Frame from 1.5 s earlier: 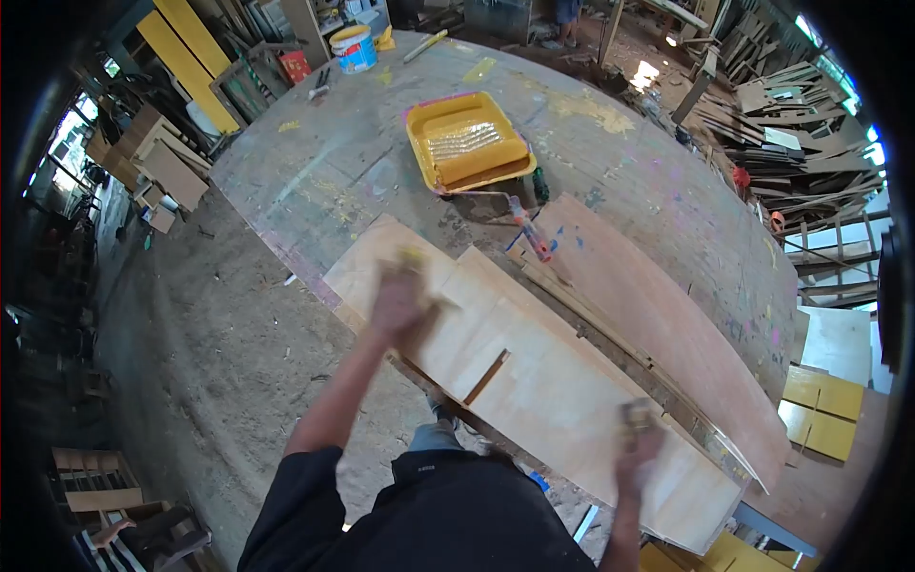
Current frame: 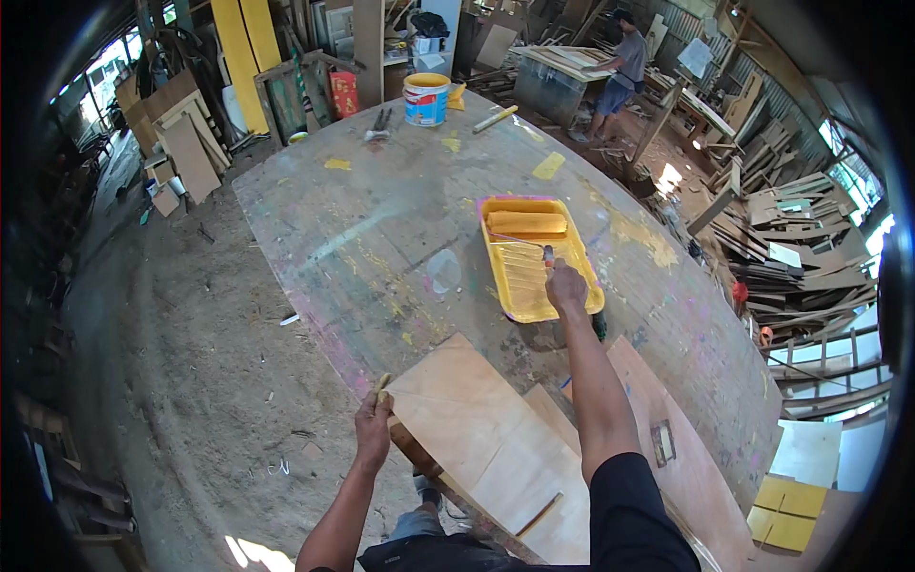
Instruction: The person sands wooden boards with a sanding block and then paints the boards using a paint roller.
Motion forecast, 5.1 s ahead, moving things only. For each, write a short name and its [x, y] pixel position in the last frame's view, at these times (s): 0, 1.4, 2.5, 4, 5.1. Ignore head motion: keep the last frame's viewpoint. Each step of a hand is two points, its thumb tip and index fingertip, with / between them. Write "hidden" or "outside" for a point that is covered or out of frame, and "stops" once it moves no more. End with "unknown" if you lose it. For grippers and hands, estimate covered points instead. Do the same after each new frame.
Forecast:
paint roller with yellow sleeve: [526, 225] [547, 259] [548, 294] [439, 409] [582, 547]
folded yellowish sandpaper: [380, 386] [380, 385] [382, 384] [384, 540] outside
left hand: [389, 396]/[386, 379] [390, 397]/[390, 379] [389, 396]/[388, 378] [384, 542]/[377, 526] outside
right hand: [548, 269]/[556, 268] [573, 325]/[578, 310] [569, 360]/[579, 343] [520, 476]/[531, 463] [621, 570]/[625, 557]

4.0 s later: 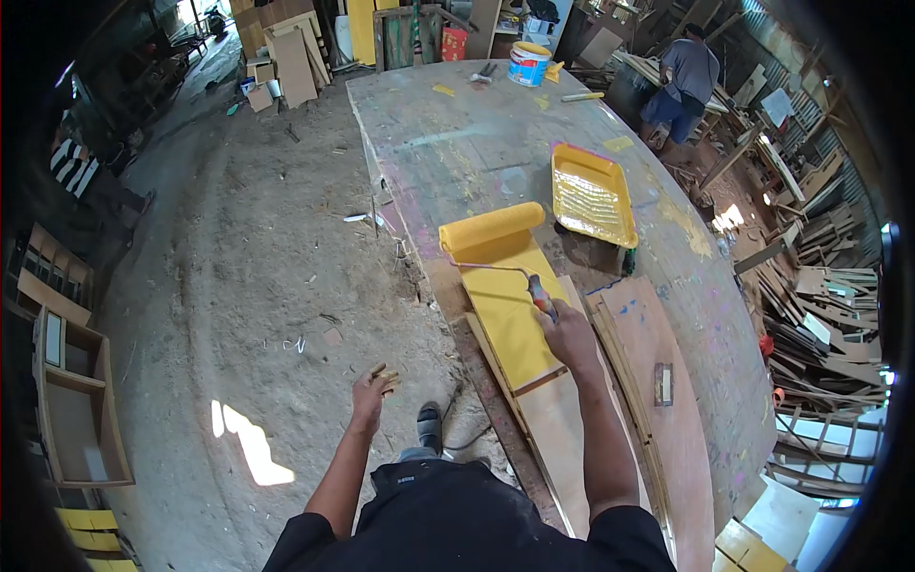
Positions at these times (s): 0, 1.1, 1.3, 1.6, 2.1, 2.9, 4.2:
paint roller with yellow sleeve: [492, 227] [578, 397] [605, 472] [614, 499] [585, 413] outside outside
folded yellowish sandpaper: [386, 378] [475, 466] [511, 463] [520, 459] [518, 485] [564, 541] [562, 539]
left hand: [386, 377]/[385, 364] [465, 462]/[471, 447] [495, 456]/[507, 439] [500, 449]/[517, 436] [492, 477]/[519, 467] [565, 544]/[561, 519] [566, 539]/[561, 516]
right hand: [539, 316]/[549, 312] [604, 475]/[610, 465] [633, 547]/[641, 532] [648, 567]/[656, 552] [618, 486]/[624, 469] outside outside

